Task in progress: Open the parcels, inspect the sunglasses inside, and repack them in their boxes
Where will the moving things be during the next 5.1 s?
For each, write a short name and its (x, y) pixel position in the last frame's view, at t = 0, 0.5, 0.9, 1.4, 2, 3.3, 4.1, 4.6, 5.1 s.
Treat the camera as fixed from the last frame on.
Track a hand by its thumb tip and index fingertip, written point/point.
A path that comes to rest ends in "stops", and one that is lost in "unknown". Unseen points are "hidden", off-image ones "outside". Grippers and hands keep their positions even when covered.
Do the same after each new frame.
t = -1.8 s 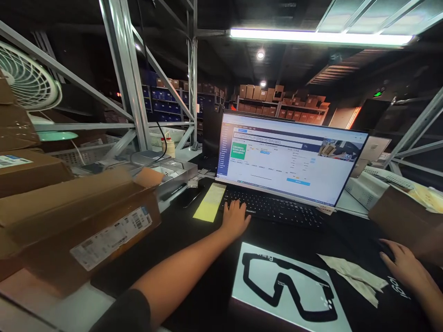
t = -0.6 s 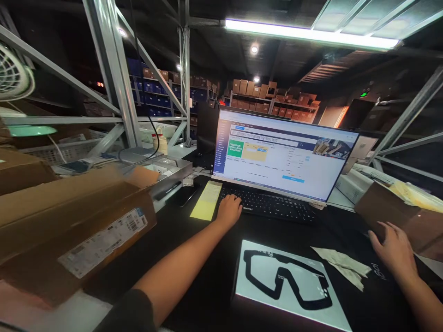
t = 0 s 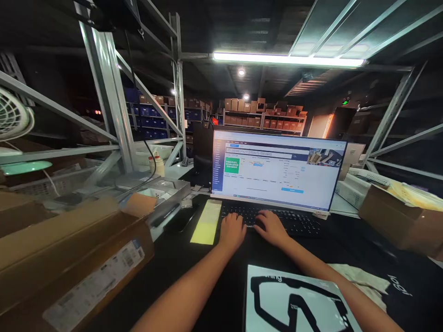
left hand: (243, 225)/(241, 221) (247, 226)/(242, 221) (247, 227)/(243, 221) (246, 225)/(245, 221) (247, 226)/(246, 222) (243, 224)/(244, 220) (228, 222)/(236, 214) (235, 223)/(243, 219) (237, 222)/(240, 216)
right hand: (258, 223)/(257, 215) (260, 223)/(258, 220) (260, 225)/(258, 215) (262, 223)/(257, 221) (253, 226)/(250, 222) (265, 220)/(263, 217) (270, 223)/(262, 223) (259, 226)/(254, 221) (258, 220)/(253, 210)

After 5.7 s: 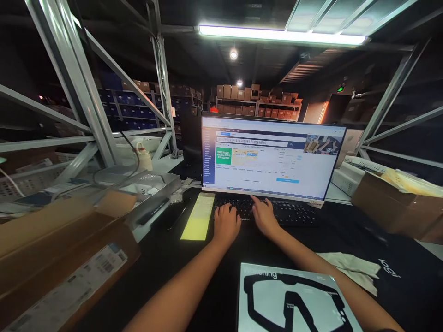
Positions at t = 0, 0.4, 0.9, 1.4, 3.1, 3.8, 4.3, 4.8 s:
white sunglasses product box: (293, 302) (293, 302) (293, 302) (293, 302) (262, 205) (251, 200) (306, 274) (300, 279)
gray handheld barcode scanner: hidden hidden hidden hidden outside (386, 311) (417, 300) (436, 293)
black computer mouse: (375, 234) (375, 234) (360, 224) (370, 230) (382, 238) stops
left hand: (236, 215)/(236, 212) (237, 215)/(237, 212) (237, 217)/(238, 213) (236, 217)/(237, 214) (255, 201)/(259, 202) (237, 193)/(251, 202) outside/(300, 261) outside/(300, 264)
right hand: (247, 212)/(245, 202) (255, 210)/(256, 202) (354, 222)/(356, 218) (365, 231)/(364, 222) outside outside unknown

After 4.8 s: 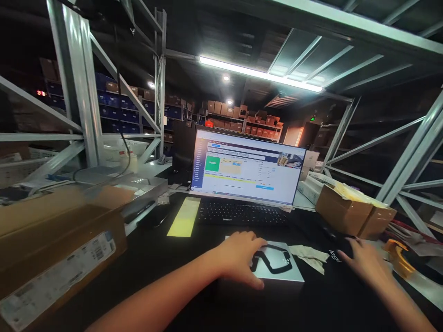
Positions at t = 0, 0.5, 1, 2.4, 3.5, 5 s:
gray handheld barcode scanner: (361, 269) (376, 271) stops
left hand: (263, 293)/(268, 246) (265, 292)/(268, 245) (272, 282)/(269, 243) (221, 225)/(220, 216) (221, 225)/(221, 217) (222, 220)/(224, 216)
right hand: (334, 244)/(338, 236) (322, 229)/(326, 223) (324, 232)/(324, 226) (325, 232)/(324, 227) (325, 232)/(325, 227) (325, 230)/(331, 224)

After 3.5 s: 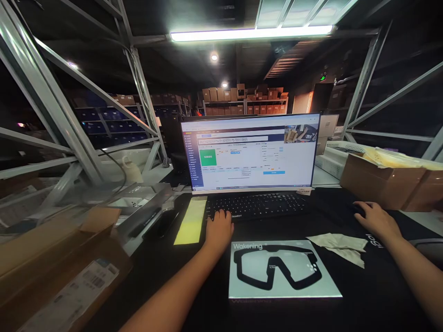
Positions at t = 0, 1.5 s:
right hand: (356, 211)/(355, 204) (356, 209)/(364, 200)

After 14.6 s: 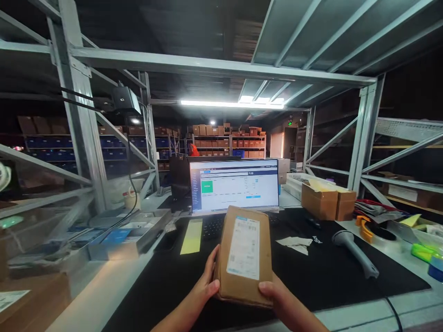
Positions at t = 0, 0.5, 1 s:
gray handheld barcode scanner: (353, 251) (353, 251) (323, 229)
small sealed brown parcel with shipping label: (245, 255) (220, 254) (214, 252)
left hand: (214, 278)/(220, 247) (207, 261)/(192, 242) (207, 260)/(186, 246)
right hand: (265, 282)/(248, 258) (312, 229)/(319, 225) (315, 222)/(320, 229)

